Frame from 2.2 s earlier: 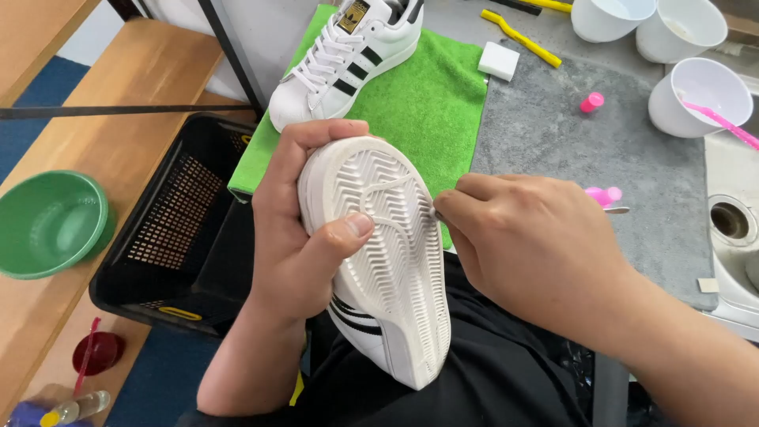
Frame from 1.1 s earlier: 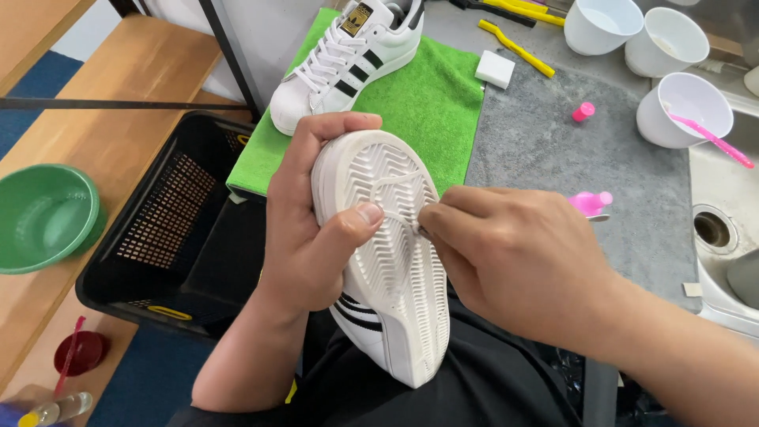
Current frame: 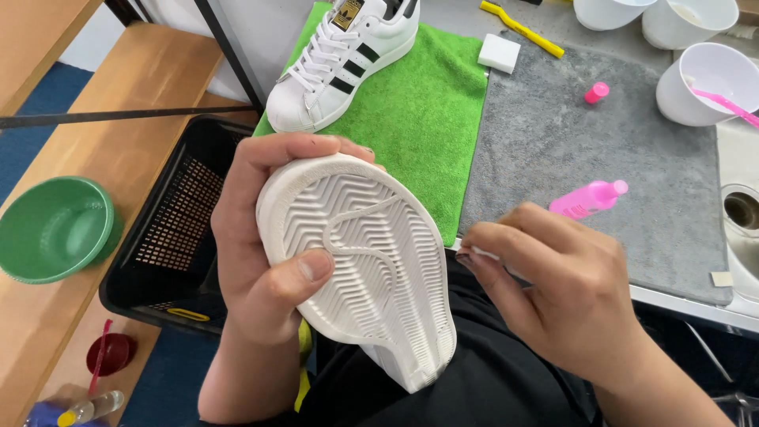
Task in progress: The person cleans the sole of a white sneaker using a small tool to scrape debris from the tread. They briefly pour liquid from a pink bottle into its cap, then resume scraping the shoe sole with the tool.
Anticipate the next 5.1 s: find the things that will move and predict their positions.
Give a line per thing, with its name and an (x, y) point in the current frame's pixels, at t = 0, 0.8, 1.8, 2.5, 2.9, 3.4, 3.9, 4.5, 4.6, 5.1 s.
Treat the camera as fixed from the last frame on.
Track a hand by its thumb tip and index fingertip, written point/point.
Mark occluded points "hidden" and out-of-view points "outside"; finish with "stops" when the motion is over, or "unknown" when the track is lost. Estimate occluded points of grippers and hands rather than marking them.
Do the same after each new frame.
white sneaker with black stripes: (365, 261) (343, 273) (355, 271) (358, 270) (361, 265) (353, 264) (356, 268) (349, 260) (351, 260) (357, 256)
thin metal tool with white tip: (472, 250) (435, 235) (433, 233) (440, 248) (469, 241) (420, 233) (408, 222) (447, 226) (464, 219) (412, 218)
left hand: (322, 256)/(325, 154) (326, 259)/(317, 156) (341, 253)/(331, 153) (331, 265)/(325, 165) (305, 263)/(312, 159) (319, 271)/(310, 168) (338, 259)/(324, 159) (310, 251)/(311, 153) (306, 252)/(310, 154) (325, 248)/(315, 152)
right hand: (471, 248)/(466, 244) (451, 236)/(447, 229) (450, 225)/(445, 230) (457, 245)/(443, 244) (472, 246)/(476, 246) (447, 249)/(424, 237) (437, 234)/(429, 232) (473, 222)/(454, 226) (481, 217)/(473, 220) (446, 219)/(434, 232)

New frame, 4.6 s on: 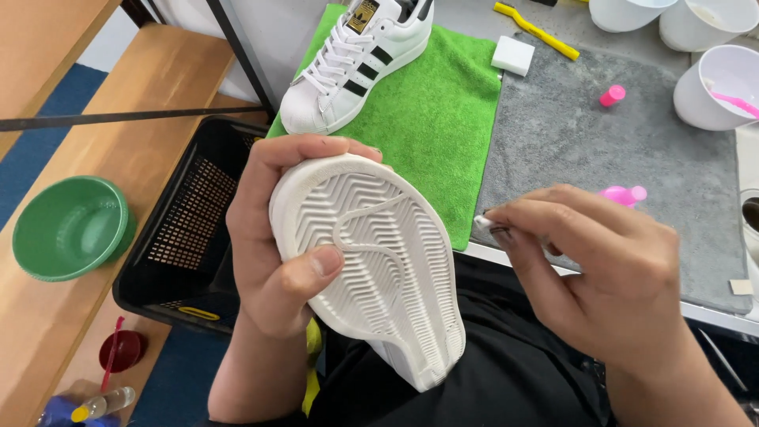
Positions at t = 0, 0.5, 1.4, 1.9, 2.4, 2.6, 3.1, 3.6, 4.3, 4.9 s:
white sneaker with black stripes: (375, 263) (382, 260) (376, 262) (386, 264) (398, 272) (400, 271) (399, 271) (401, 272) (403, 276) (363, 270)
thin metal tool with white tip: (485, 223) (432, 221) (434, 230) (448, 229) (458, 232) (457, 229) (453, 229) (441, 258) (437, 250) (486, 266)
left hand: (332, 256)/(334, 157) (351, 252)/(340, 155) (355, 255)/(338, 157) (373, 254)/(358, 154) (384, 257)/(369, 159) (387, 254)/(372, 155) (389, 253)/(377, 153) (389, 250)/(385, 154) (395, 250)/(390, 158) (299, 245)/(324, 160)
right hand: (503, 221)/(495, 223) (467, 223)/(453, 236) (445, 236)/(448, 238) (463, 230)/(470, 240) (465, 229)/(463, 246) (475, 232)/(479, 242) (463, 232)/(458, 235) (456, 257)/(443, 252) (477, 266)/(467, 273) (497, 267)/(489, 254)

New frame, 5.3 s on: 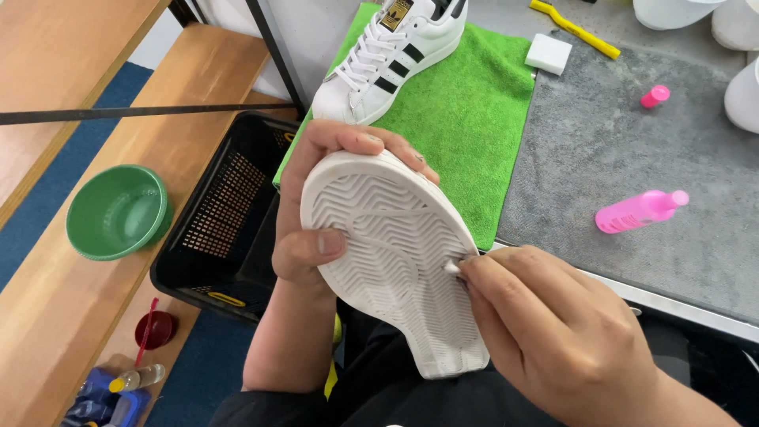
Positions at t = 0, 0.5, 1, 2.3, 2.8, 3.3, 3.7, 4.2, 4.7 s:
white sneaker with black stripes: (394, 256) (393, 267) (399, 267) (396, 264) (384, 237) (396, 238) (402, 239) (409, 243) (404, 231)
thin metal tool with white tip: (454, 268) (439, 262) (443, 261) (438, 246) (522, 236) (499, 233) (483, 229) (467, 224) (469, 217)
left hand: (341, 238)/(371, 155) (368, 264)/(384, 164) (381, 262)/(391, 161) (380, 246)/(397, 150) (352, 230)/(361, 138) (368, 231)/(365, 140) (373, 225)/(370, 135) (386, 230)/(377, 138) (394, 221)/(377, 137)
right hand: (473, 283)/(470, 268) (476, 269)/(454, 256) (457, 269)/(450, 255) (457, 254)/(450, 250) (500, 245)/(512, 224) (500, 240)/(501, 232) (502, 234)/(491, 221) (483, 228)/(483, 229) (485, 221)/(483, 223)

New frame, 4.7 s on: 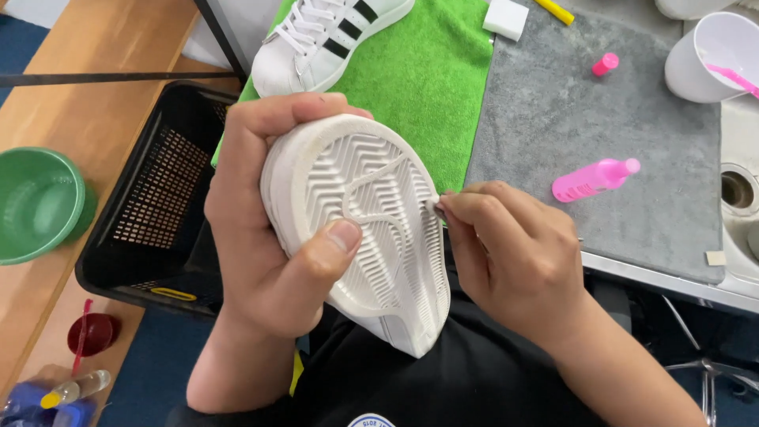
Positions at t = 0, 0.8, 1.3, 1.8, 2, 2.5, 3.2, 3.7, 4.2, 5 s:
white sneaker with black stripes: (365, 230) (394, 234) (389, 233) (387, 227) (389, 228) (394, 227) (399, 232) (400, 230) (393, 227) (389, 229)
thin metal tool with white tip: (435, 203) (449, 200) (452, 202) (459, 205) (448, 200) (445, 194) (448, 203) (432, 216) (427, 218) (447, 208)
left hand: (352, 221)/(326, 114) (384, 207)/(366, 114) (375, 204)/(366, 111) (366, 204)/(349, 105) (370, 208)/(353, 107) (381, 200)/(362, 108) (386, 205)/(369, 112) (382, 194)/(373, 107) (376, 194)/(364, 104) (362, 196)/(353, 105)
right hand: (453, 207)/(451, 208) (469, 204)/(468, 216) (460, 196)/(475, 214) (467, 206)/(475, 216) (458, 203)/(464, 212) (453, 201)/(470, 218) (462, 205)/(468, 217) (455, 219)/(448, 224) (438, 227)/(446, 232) (460, 208)/(462, 218)

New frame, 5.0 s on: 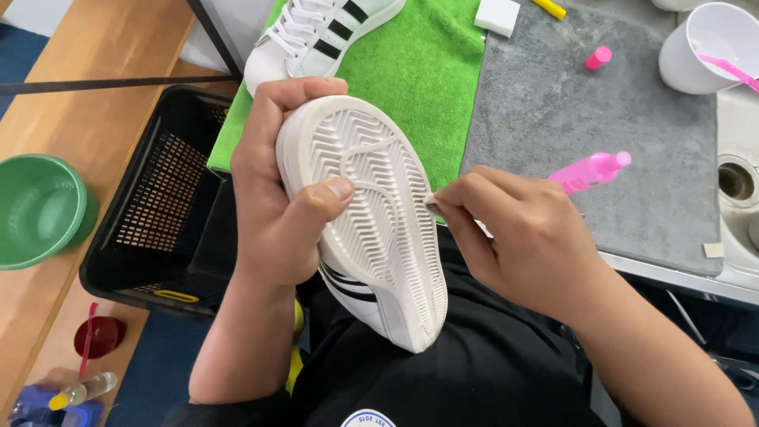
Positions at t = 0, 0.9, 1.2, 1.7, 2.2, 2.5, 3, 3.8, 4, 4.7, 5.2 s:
white sneaker with black stripes: (370, 221) (345, 205) (379, 216) (391, 208) (384, 208) (385, 207) (381, 204) (379, 202) (376, 197) stops
thin metal tool with white tip: (432, 200) (394, 198) (480, 209) (474, 238) (473, 248) (475, 248) (459, 258) (462, 261) (465, 264) (466, 269) (464, 280)
left hand: (341, 188)/(333, 99) (334, 170)/(333, 83) (320, 170)/(327, 87) (325, 171)/(328, 86) (319, 169)/(320, 88) (321, 169)/(322, 89) (320, 169)/(321, 89) (322, 167)/(318, 84) stops
right hand: (445, 200)/(447, 210) (425, 206)/(435, 217) (491, 211)/(483, 211) (481, 239)/(472, 239) (484, 248)/(474, 242) (487, 249)/(480, 245) (468, 269)/(467, 261) (471, 273)/(475, 268) (468, 273)/(483, 266) (469, 275)/(460, 265) (464, 281)/(453, 281)

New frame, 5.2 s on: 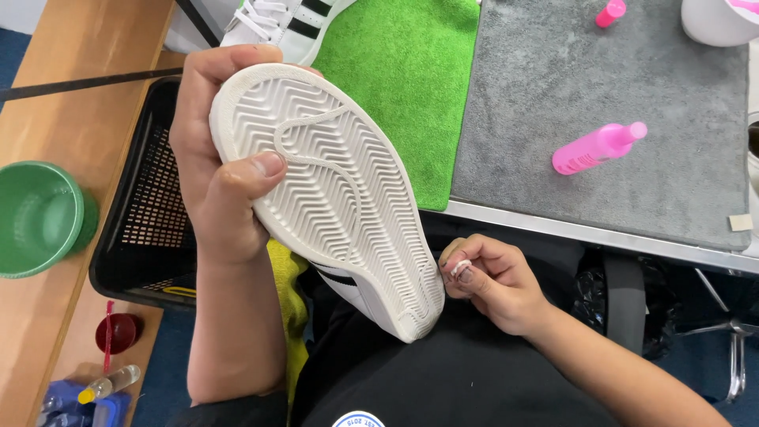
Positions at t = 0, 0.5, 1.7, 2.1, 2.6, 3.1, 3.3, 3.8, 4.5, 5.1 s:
white sneaker with black stripes: (332, 196) (324, 205) (626, 211) stops
thin metal tool with white tip: (460, 269) (481, 266) (614, 228) (639, 216) (668, 202) (715, 196) (735, 211) (738, 225) (727, 205) outside
pink bottle: (596, 148) (596, 148) (596, 148) (591, 152) (693, 143) outside outside outside outside (605, 117)
pink bottle cap: (610, 13) (610, 13) (610, 13) (610, 13) (610, 13) (610, 13) (625, 46) (672, 142) (682, 144) (682, 144)
left hand: (274, 165)/(263, 68) (275, 166)/(269, 69) (594, 178)/(609, 91) (589, 180)/(623, 110) (694, 174)/(696, 140) (750, 107)/outside (603, 18)/(624, 8) (667, 153)/(677, 143) outside (596, 133)/(608, 107)
right hand: (460, 271)/(449, 271) (479, 267)/(481, 283) (614, 227)/(610, 211) (644, 215)/(626, 210) (670, 203)/(661, 199) (719, 195)/(715, 194) (738, 213)/(731, 212) (739, 222)/(735, 224) (727, 199)/(718, 201) outside

